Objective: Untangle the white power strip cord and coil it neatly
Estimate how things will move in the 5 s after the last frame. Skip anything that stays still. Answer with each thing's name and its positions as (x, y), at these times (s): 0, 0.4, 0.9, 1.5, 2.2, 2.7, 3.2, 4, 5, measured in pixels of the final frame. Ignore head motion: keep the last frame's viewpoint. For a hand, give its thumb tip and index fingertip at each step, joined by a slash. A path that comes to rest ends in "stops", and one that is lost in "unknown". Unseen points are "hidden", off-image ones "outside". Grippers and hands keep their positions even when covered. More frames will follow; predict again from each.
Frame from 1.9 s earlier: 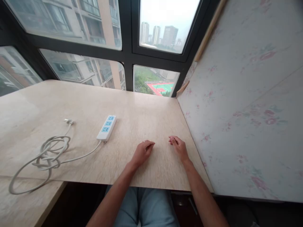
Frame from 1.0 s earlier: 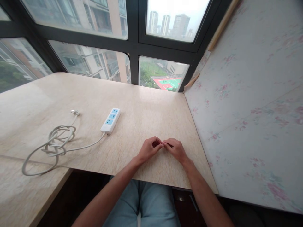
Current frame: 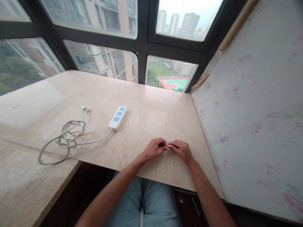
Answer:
left hand: (168, 149)/(167, 148) (167, 146)/(163, 147) (167, 145)/(165, 146) (166, 144)/(167, 145) (167, 146)/(167, 145) (168, 147)/(166, 147) (169, 150)/(166, 149) (167, 153)/(166, 151) (141, 141)/(140, 143)

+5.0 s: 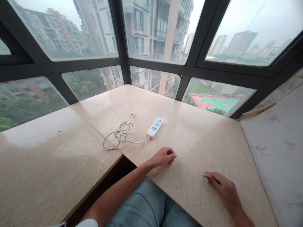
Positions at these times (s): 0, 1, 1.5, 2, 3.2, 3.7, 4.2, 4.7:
left hand: (176, 156)/(174, 157) (124, 123)/(119, 122) (133, 135)/(129, 134) (179, 146)/(171, 140) (195, 162)/(194, 145) (180, 149)/(180, 138) (178, 148)/(176, 138) (180, 147)/(177, 142)
right hand: (207, 177)/(204, 176) (208, 177)/(205, 175) (208, 177)/(204, 175) (209, 176)/(204, 175) (212, 172)/(210, 165) (219, 169)/(219, 162) (219, 168)/(219, 161) (218, 166)/(219, 157)

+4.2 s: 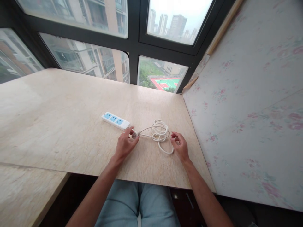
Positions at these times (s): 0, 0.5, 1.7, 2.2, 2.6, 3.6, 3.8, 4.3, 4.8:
left hand: (138, 136)/(134, 127) (139, 135)/(135, 130) (152, 130)/(150, 131) (153, 136)/(153, 136) (156, 139)/(155, 139) (147, 132)/(146, 133) (147, 132)/(145, 132) (150, 138)/(148, 129) (145, 139)/(142, 131)
right hand: (172, 138)/(172, 133) (171, 137)/(171, 130) (174, 131)/(174, 131) (176, 136)/(175, 135) (166, 138)/(166, 134) (188, 134)/(186, 134) (190, 133)/(188, 134) (190, 132)/(183, 133) (188, 132)/(183, 133)

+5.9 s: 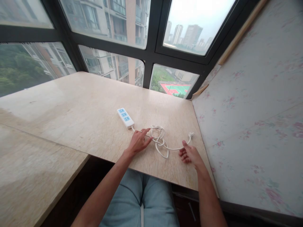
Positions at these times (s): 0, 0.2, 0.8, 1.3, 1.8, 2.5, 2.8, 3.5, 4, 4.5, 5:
left hand: (152, 138)/(151, 130) (152, 138)/(151, 129) (151, 136)/(148, 128) (149, 133)/(147, 132) (149, 132)/(147, 134) (147, 133)/(146, 134) (146, 132)/(145, 134) (154, 149)/(155, 138) (147, 148)/(156, 142) (150, 148)/(156, 145) (153, 147)/(154, 147)
right hand: (182, 141)/(181, 151) (182, 141)/(185, 152) (163, 119)/(164, 122) (175, 122)/(174, 122) (174, 127)/(173, 125) (172, 148)/(171, 143) (175, 149)/(175, 151) (181, 148)/(181, 149) (175, 148)/(174, 149) (176, 146)/(175, 146) (158, 147)/(160, 150)

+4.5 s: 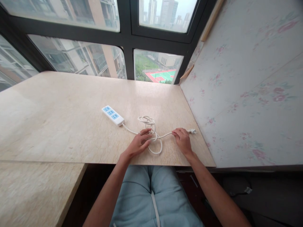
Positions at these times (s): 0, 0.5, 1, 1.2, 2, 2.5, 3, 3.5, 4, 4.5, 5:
white power strip with cord: (113, 115) (113, 115) (115, 117) (115, 117) (117, 116) (117, 117) (118, 117) (120, 116) (117, 118) stops
left hand: (148, 141)/(154, 137) (151, 140)/(153, 139) (137, 133)/(140, 132) (133, 131)/(135, 131) (146, 131)/(146, 131) (142, 135)/(140, 129) (155, 141)/(152, 145) (117, 133)/(117, 135) (101, 137)/(101, 137) (104, 138)/(94, 133) (140, 132)/(135, 136)
right hand: (173, 132)/(172, 132) (156, 138)/(158, 141) (160, 136)/(160, 138) (160, 136)/(160, 138) (161, 135)/(161, 138) (161, 136)/(161, 139) (162, 135)/(161, 139) (164, 134)/(163, 138) (164, 133)/(164, 137) (165, 134)/(165, 135) (143, 129)/(141, 129)

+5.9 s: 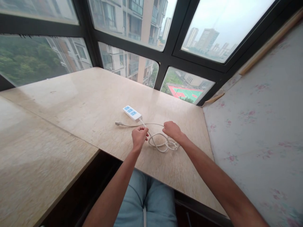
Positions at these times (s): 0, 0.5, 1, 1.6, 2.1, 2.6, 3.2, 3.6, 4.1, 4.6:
white power strip with cord: (133, 113) (125, 111) (121, 109) (113, 104) stops
left hand: (147, 129)/(147, 131) (137, 127)/(136, 130) (127, 125)/(126, 126) (113, 121)/(112, 121) (133, 126)/(130, 118) (141, 131)/(139, 129) (139, 145)/(137, 148) (139, 154)/(140, 154) (141, 145)/(144, 147) (144, 141)/(145, 140)
right hand: (167, 129)/(166, 130) (183, 133)/(184, 133) (183, 139)/(185, 139) (191, 142)/(190, 140) (189, 148)/(189, 146) (185, 147)/(185, 146) (186, 147)/(188, 147) (192, 145)/(192, 145) (190, 136)/(188, 134) (195, 133)/(189, 131)

